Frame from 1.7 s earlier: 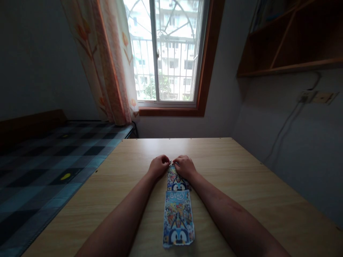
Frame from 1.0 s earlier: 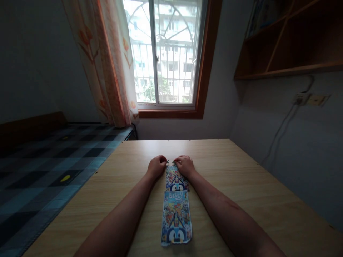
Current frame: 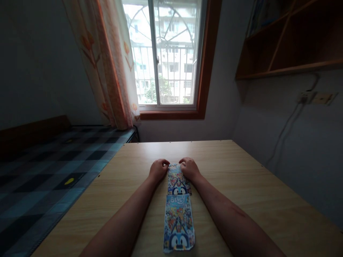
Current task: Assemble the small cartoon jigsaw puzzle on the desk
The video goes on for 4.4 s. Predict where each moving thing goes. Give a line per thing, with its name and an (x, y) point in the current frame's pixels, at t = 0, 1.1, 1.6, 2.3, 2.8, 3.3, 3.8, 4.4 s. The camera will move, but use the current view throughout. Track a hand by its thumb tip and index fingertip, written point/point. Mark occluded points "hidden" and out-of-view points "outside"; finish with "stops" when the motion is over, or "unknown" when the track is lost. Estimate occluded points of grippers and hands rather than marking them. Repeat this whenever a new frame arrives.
left hand: (166, 166)/(170, 165) (168, 164)/(168, 166) (169, 169)/(170, 168) (170, 171)/(170, 170) (170, 172)/(169, 170) (168, 171)/(169, 170) (166, 168)/(168, 168) (168, 172)/(174, 171)
right hand: (184, 165)/(179, 164) (182, 165)/(177, 162) (181, 166)/(178, 165) (180, 169)/(179, 166) stops

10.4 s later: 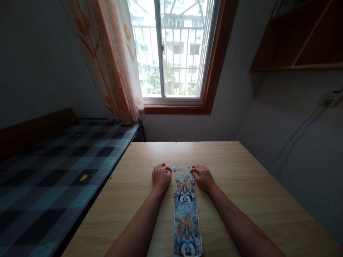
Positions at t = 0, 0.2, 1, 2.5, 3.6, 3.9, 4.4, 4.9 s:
left hand: (168, 171)/(171, 171) (169, 171)/(172, 171) (172, 173)/(176, 174) (172, 171)/(177, 169) (171, 171)/(175, 172) (174, 174)/(179, 173) (181, 179)/(181, 177) (181, 179)/(181, 178)
right hand: (195, 173)/(190, 174) (193, 173)/(187, 171) (190, 172)/(182, 169) (190, 166)/(188, 169) (187, 167)/(182, 167) (185, 170)/(183, 169) (187, 170)/(186, 171) (185, 177)/(183, 175)

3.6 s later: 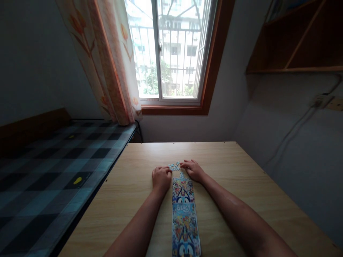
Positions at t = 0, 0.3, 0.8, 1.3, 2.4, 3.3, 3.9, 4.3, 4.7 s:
small blue jigsaw piece: hidden hidden hidden (182, 175) (182, 174) (179, 168) (179, 168) (178, 169) hidden
left hand: (169, 172)/(173, 173) (172, 175)/(177, 174) (179, 180)/(179, 178) (179, 180)/(179, 179) (179, 181)/(179, 180) (172, 170)/(174, 171) (170, 168)/(171, 170) (165, 167)/(167, 166) (163, 170)/(167, 166)
right hand: (185, 168)/(180, 168) (183, 171)/(181, 170) (185, 171)/(184, 172) (183, 178)/(181, 176) (182, 176)/(183, 172) (179, 170)/(180, 167) (179, 169)/(179, 167) (180, 169)/(179, 169) (183, 166)/(178, 162)

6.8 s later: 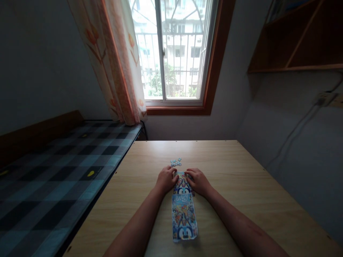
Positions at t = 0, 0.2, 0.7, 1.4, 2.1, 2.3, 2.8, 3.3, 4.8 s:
small blue jigsaw piece: hidden hidden (177, 175) (177, 174) (169, 163) (170, 163) hidden hidden hidden
left hand: (177, 176)/(177, 172) (177, 176)/(177, 173) (175, 176)/(176, 173) (175, 177)/(176, 172) (169, 163)/(170, 164) (169, 163)/(169, 160) (175, 166)/(177, 166) (179, 174)/(179, 177) (177, 175)/(179, 172)

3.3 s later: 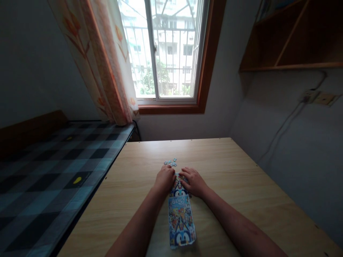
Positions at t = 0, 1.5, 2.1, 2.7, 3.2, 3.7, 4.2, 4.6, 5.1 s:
small blue jigsaw piece: hidden hidden hidden hidden hidden (170, 175) (170, 173) (167, 166) (167, 168)
left hand: (174, 176)/(174, 179) (172, 177)/(174, 174) (173, 173)/(176, 172) (171, 173)/(174, 171) (170, 172)/(172, 173) (168, 177)/(169, 177) (168, 175)/(170, 175) (167, 168)/(168, 167) (161, 163)/(162, 160)

